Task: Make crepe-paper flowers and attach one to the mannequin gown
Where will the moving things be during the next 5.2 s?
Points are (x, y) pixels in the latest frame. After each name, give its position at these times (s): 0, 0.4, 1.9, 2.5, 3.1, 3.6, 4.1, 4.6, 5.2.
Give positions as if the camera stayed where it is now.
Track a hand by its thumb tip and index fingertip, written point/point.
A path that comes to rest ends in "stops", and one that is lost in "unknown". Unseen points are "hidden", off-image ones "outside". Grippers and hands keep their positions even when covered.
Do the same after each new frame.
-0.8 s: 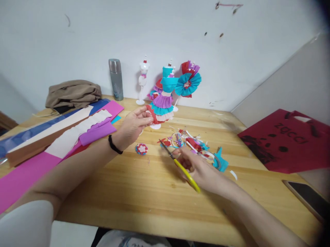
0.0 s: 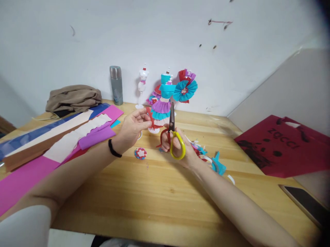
scissors with red and yellow handles: (172, 133) (165, 143) (164, 146) (163, 145) (162, 149) (162, 149) (161, 149) (161, 148) (159, 151)
red crepe-paper strip: (152, 119) (154, 121) (154, 125) (155, 125) (152, 126) (155, 130) (156, 133) (155, 135) (154, 132)
left hand: (154, 124)/(150, 111) (157, 128)/(155, 116) (156, 131)/(155, 120) (155, 130)/(155, 119) (154, 127)/(153, 117) (155, 131)/(153, 120) (156, 135)/(155, 123) (151, 120)/(153, 134) (149, 115)/(153, 119)
right hand: (174, 139)/(166, 128) (160, 148)/(155, 135) (155, 148)/(153, 142) (155, 147)/(153, 143) (155, 151)/(154, 150) (154, 151)/(157, 152) (154, 150)/(151, 147) (156, 150)/(154, 153) (158, 155)/(153, 157)

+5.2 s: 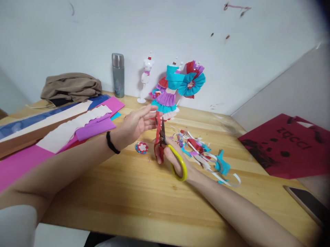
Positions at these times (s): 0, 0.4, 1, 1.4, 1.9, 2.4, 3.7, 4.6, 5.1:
scissors with red and yellow handles: (163, 145) (165, 144) (166, 143) (165, 144) (165, 143) (165, 142) (173, 140) (172, 140) (168, 139)
red crepe-paper strip: (158, 123) (159, 119) (159, 122) (159, 121) (158, 120) (157, 118) (154, 116) (156, 115) (157, 120)
left hand: (154, 105)/(158, 110) (162, 115)/(163, 107) (163, 124)/(162, 108) (162, 126)/(163, 109) (158, 126)/(161, 107) (158, 125)/(160, 107) (157, 115)/(159, 103) (163, 120)/(160, 97) (160, 124)/(162, 103)
right hand: (163, 148)/(156, 151) (165, 148)/(154, 146) (163, 146)/(157, 145) (158, 146)/(160, 148) (158, 144)/(159, 147) (156, 144)/(158, 148) (169, 141)/(162, 140) (165, 141)/(162, 140) (163, 143)/(159, 141)

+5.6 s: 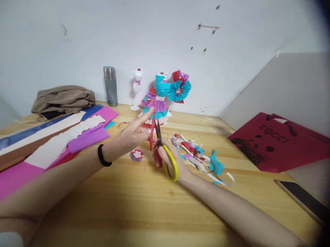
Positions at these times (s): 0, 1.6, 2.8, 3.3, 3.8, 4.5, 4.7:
scissors with red and yellow handles: (161, 145) (159, 150) (158, 149) (159, 147) (158, 148) (156, 151) (155, 152)
right hand: (154, 149)/(151, 147) (156, 150)/(150, 154) (152, 149)/(150, 154) (152, 149)/(148, 153) (151, 148)/(150, 152) (148, 153)/(152, 158) (148, 154)/(151, 159)

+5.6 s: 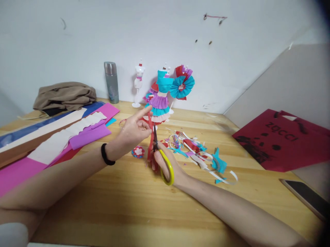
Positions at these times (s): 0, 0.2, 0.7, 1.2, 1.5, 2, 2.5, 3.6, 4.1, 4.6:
scissors with red and yellow handles: (156, 148) (157, 148) (157, 148) (158, 147) (157, 147) (157, 148) (157, 148) (157, 148) (160, 144) (162, 141)
left hand: (153, 132)/(154, 106) (153, 134)/(156, 107) (153, 137)/(161, 111) (153, 137)/(161, 111) (154, 137)/(161, 111) (151, 137)/(158, 109) (151, 138)/(157, 111) (152, 139)/(156, 111) (150, 139)/(157, 111) (156, 141)/(163, 116)
right hand: (153, 152)/(149, 155) (153, 151)/(149, 154) (153, 151)/(149, 153) (152, 149)/(150, 154) (153, 150)/(151, 155) (154, 152)/(150, 153) (153, 150)/(151, 155) (156, 151)/(150, 154) (158, 145)/(151, 148) (162, 140)/(154, 145)

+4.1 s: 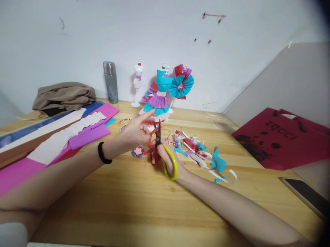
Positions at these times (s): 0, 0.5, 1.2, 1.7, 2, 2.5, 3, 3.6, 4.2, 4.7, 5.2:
left hand: (150, 138)/(156, 111) (155, 141)/(163, 116) (151, 132)/(156, 111) (150, 134)/(156, 114) (153, 135)/(157, 115) (151, 135)/(158, 114) (152, 136)/(159, 116) (151, 137)/(157, 115) (151, 137)/(154, 116) (151, 137)/(156, 116) (152, 140)/(155, 117)
right hand: (158, 145)/(151, 148) (161, 139)/(154, 144) (156, 149)/(150, 154) (156, 148)/(149, 151) (156, 148)/(149, 151) (155, 148)/(150, 153) (154, 150)/(153, 154) (152, 149)/(150, 153) stops

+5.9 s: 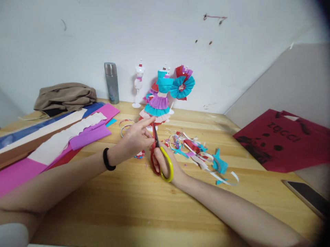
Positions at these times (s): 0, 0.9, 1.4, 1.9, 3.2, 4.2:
left hand: (152, 142)/(155, 118) (156, 138)/(155, 116) (156, 132)/(152, 118) (155, 136)/(154, 119) (156, 136)/(157, 116) (154, 135)/(156, 116)
right hand: (153, 148)/(152, 155) (155, 147)/(152, 152) (155, 151)/(150, 154) (157, 148)/(150, 152) (158, 150)/(150, 155) (160, 146)/(150, 155)

